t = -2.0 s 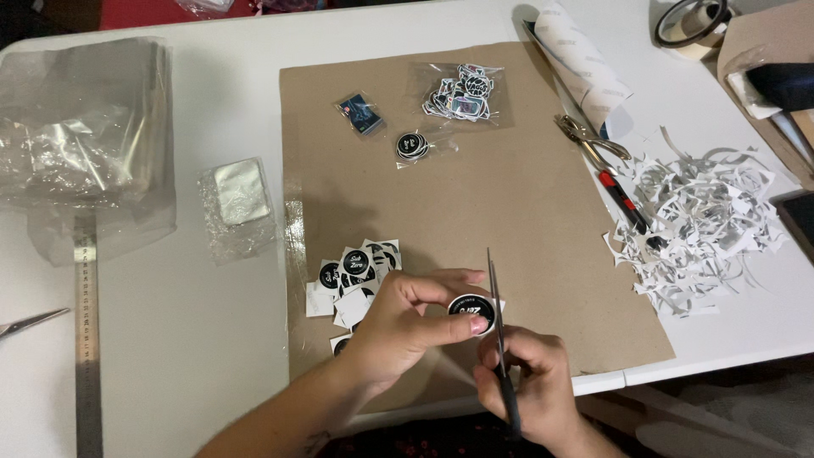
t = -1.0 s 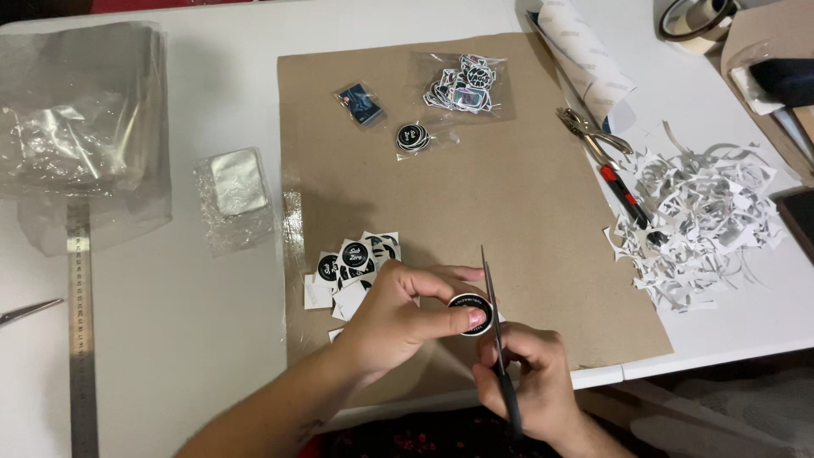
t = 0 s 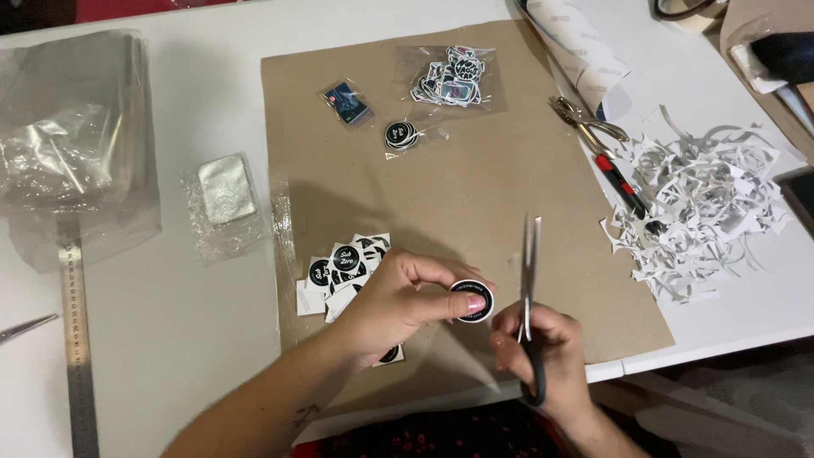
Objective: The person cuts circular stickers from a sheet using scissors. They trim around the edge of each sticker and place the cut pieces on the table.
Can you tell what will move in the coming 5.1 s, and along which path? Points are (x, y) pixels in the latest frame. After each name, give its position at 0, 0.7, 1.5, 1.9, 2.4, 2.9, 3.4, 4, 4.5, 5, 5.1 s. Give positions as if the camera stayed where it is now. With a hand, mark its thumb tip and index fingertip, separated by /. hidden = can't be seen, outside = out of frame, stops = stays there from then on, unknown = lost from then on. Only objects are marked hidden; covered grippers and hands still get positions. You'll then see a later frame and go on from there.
black-handled scissors: (527, 316) (607, 285) (527, 311) (521, 314) (589, 354) (559, 286) (518, 290) (509, 289) (565, 310) (497, 331) (497, 329)
round black sticker with white rim: (471, 300) (458, 266) (474, 305) (482, 308) (469, 311) (468, 316) (407, 283) (350, 276) (454, 292) (477, 298) (477, 298)
small white paper offcut: hidden hidden hidden hidden hidden (485, 283) (469, 296) hidden hidden hidden hidden
left hand: (483, 306)/(488, 301) (461, 272)/(466, 260) (475, 303)/(471, 312) (486, 309)/(490, 317) (470, 315)/(471, 303) (472, 317)/(474, 315) (408, 284)/(413, 280) (346, 280)/(345, 272) (455, 294)/(455, 294) (480, 299)/(476, 310) (480, 299)/(475, 313)
right hand: (490, 337)/(505, 342) (588, 298)/(594, 249) (520, 350)/(495, 269) (518, 362)/(508, 247) (593, 409)/(517, 281) (507, 300)/(539, 291) (493, 313)/(501, 294) (497, 292)/(468, 267) (517, 335)/(537, 307) (461, 348)/(477, 347) (463, 347)/(478, 347)

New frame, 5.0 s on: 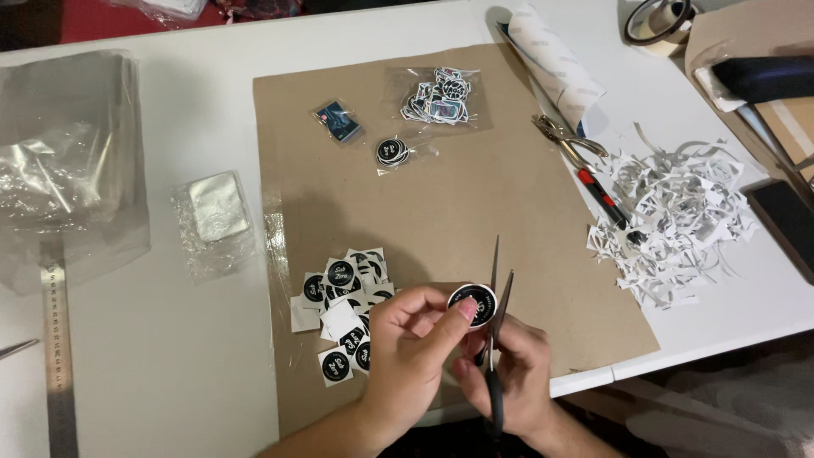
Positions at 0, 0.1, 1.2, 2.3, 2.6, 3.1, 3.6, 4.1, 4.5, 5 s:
black-handled scissors: (491, 338) (491, 336) (495, 339) (498, 351) (500, 352) (506, 350) (517, 359) (523, 359) (533, 359) (542, 357)
round black sticker with white rim: (472, 305) (472, 305) (471, 316) (472, 324) (474, 329) (479, 332) (483, 331) (488, 328) (496, 323) (503, 312)
left hand: (475, 306)/(471, 318) (475, 306)/(471, 320) (474, 318)/(471, 326) (476, 325)/(463, 334) (477, 329)/(468, 335) (484, 333)/(472, 335) (492, 336)/(483, 335) (494, 332)/(483, 327) (504, 327)/(502, 325) (512, 318)/(521, 309)
right hand: (457, 356)/(472, 354) (459, 355)/(473, 355) (469, 359)/(478, 361) (474, 373)/(491, 377) (475, 375)/(494, 377) (487, 381)/(502, 384) (504, 387)/(520, 393) (507, 388)/(526, 396) (514, 390)/(538, 397) (528, 380)/(545, 390)

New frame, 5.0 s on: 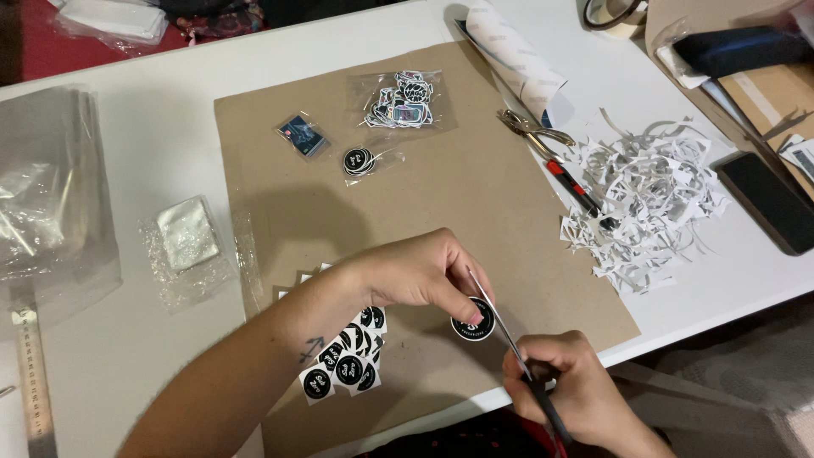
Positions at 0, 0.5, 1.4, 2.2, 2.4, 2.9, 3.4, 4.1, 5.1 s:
black-handled scissors: (519, 359) (591, 287) (517, 277) (482, 304) (471, 310) (472, 305) (429, 315) (469, 307) (392, 279)
round black sticker with white rim: (473, 318) (453, 270) (425, 262) (425, 262) (425, 262) (425, 262) (425, 262) (425, 262) hidden
black sticker on square white backing: hidden hidden hidden (326, 333) (334, 335) (302, 341) (384, 348) (405, 352) (340, 249)
left hand: (481, 324)/(491, 313) (456, 270)/(447, 271) (484, 313)/(480, 271) (332, 358)/(317, 333) (334, 355)/(325, 337) (288, 363)/(295, 347) (378, 359)/(369, 336) (412, 357)/(417, 348) (338, 243)/(336, 272)
right hand: (507, 383)/(523, 392) (577, 296)/(580, 307) (501, 315)/(533, 243) (461, 323)/(477, 307) (452, 325)/(466, 309) (453, 322)/(466, 305) (399, 359)/(419, 336) (423, 340)/(449, 321) (353, 325)/(382, 314)

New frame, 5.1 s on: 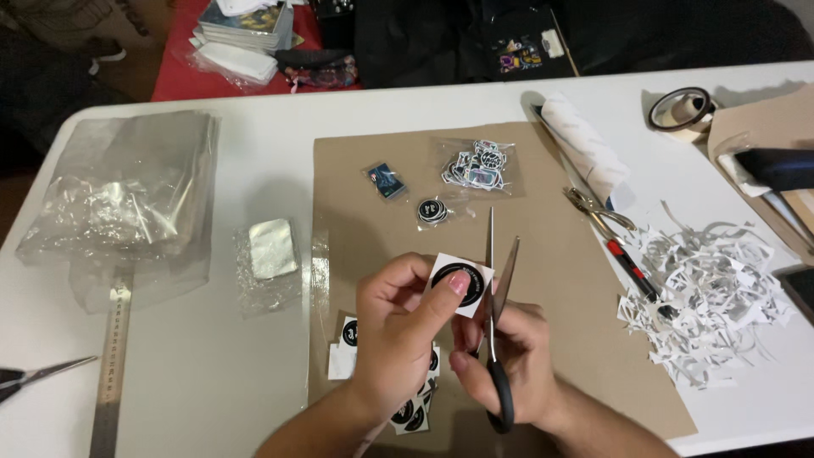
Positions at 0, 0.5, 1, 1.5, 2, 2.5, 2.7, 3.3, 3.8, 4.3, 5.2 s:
black-handled scissors: (491, 321) (494, 313) (480, 297) (480, 289) (477, 288) (477, 289) (479, 293) (482, 293) (479, 288) (482, 295) (479, 297)
black sticker on square white backing: (459, 285) (460, 289) (450, 269) (451, 263) (450, 259) (451, 261) (448, 261) (450, 267) (449, 265) (444, 266) (437, 272)
left hand: (464, 279)/(451, 304) (465, 286)/(457, 305) (454, 264)/(445, 290) (452, 258)/(449, 280) (452, 252)/(450, 270) (453, 253)/(450, 263) (450, 255)/(451, 265) (456, 262)/(451, 272) (453, 260)/(445, 275) (452, 261)/(421, 282) (446, 271)/(434, 281)
right hand: (452, 355)/(476, 350) (459, 350)/(482, 346) (441, 331)/(463, 328) (444, 319)/(464, 318) (443, 318)/(464, 316) (445, 313)/(468, 316) (449, 317)/(471, 317) (458, 320)/(472, 321) (457, 317)/(472, 316) (469, 322)/(485, 320) (470, 327)/(489, 326)

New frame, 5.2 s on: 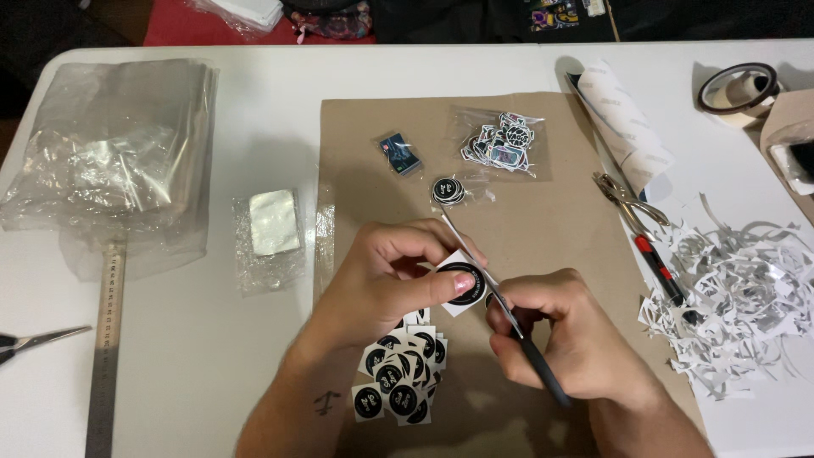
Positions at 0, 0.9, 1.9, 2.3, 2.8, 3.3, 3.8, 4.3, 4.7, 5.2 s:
black-handled scissors: (504, 308) (511, 292) (506, 285) (507, 286) (507, 275) (493, 261) (491, 261) (489, 270) (493, 259) (495, 266)
black sticker on square white backing: (460, 282) (479, 259) (470, 249) (473, 253) (471, 244) (462, 228) (463, 228) (453, 231) (459, 222) (461, 233)
left hand: (472, 282)/(457, 293) (490, 266)/(483, 291) (479, 255)/(462, 269) (479, 260)/(452, 280) (475, 251)/(474, 247) (476, 232)/(464, 224) (491, 227)/(472, 217) (468, 237)/(458, 227) (484, 222)/(477, 223) (483, 236)/(473, 227)
right hand: (492, 341)/(514, 343) (487, 316)/(500, 319) (481, 309)/(501, 316) (482, 311)/(501, 316) (484, 301)/(504, 310) (459, 286)/(474, 286) (462, 282)/(478, 281) (462, 294)/(479, 293) (464, 286)/(482, 289) (468, 288)/(485, 292)

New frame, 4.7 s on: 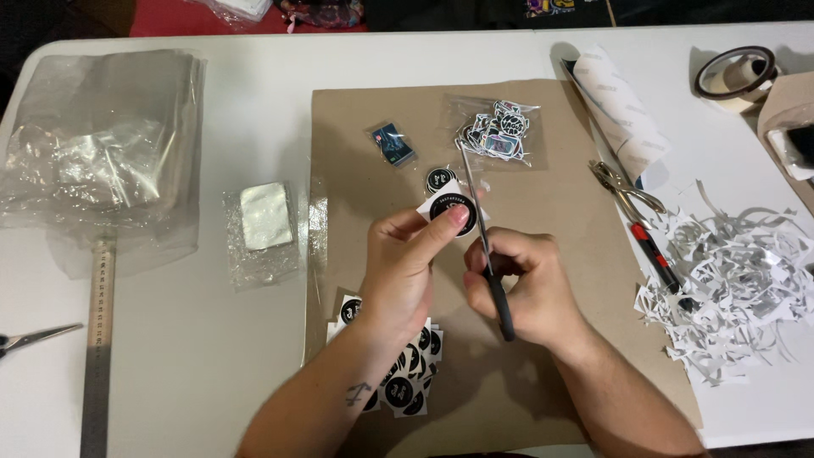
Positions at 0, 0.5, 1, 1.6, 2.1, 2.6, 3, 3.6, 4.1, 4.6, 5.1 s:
black-handled scissors: (486, 249) (488, 257) (489, 259) (491, 255) (493, 257) (497, 252) (493, 258) (492, 257) (497, 263) (487, 254) (493, 255)
black sticker on square white backing: (450, 212) (452, 224) (449, 225) (457, 222) (453, 227) (459, 212) (463, 224) (459, 223) (452, 227) (453, 211) (461, 222)
left hand: (475, 211)/(469, 213) (475, 226)/(465, 217) (474, 230)/(465, 212) (472, 224)/(461, 226) (469, 229)/(459, 228) (471, 223)/(463, 217) (476, 229)/(465, 224) (465, 231)/(457, 225) (461, 235)/(451, 230) (463, 228)/(456, 228) (476, 232)/(465, 230)
right hand: (457, 277)/(475, 280) (461, 279)/(478, 282) (463, 284)/(484, 283) (464, 279)/(480, 278) (470, 284)/(486, 286) (470, 284)/(485, 284) (460, 285)/(475, 280) (464, 282)/(479, 284) (478, 290)/(493, 290) (455, 277)/(471, 279) (462, 279)/(478, 281)

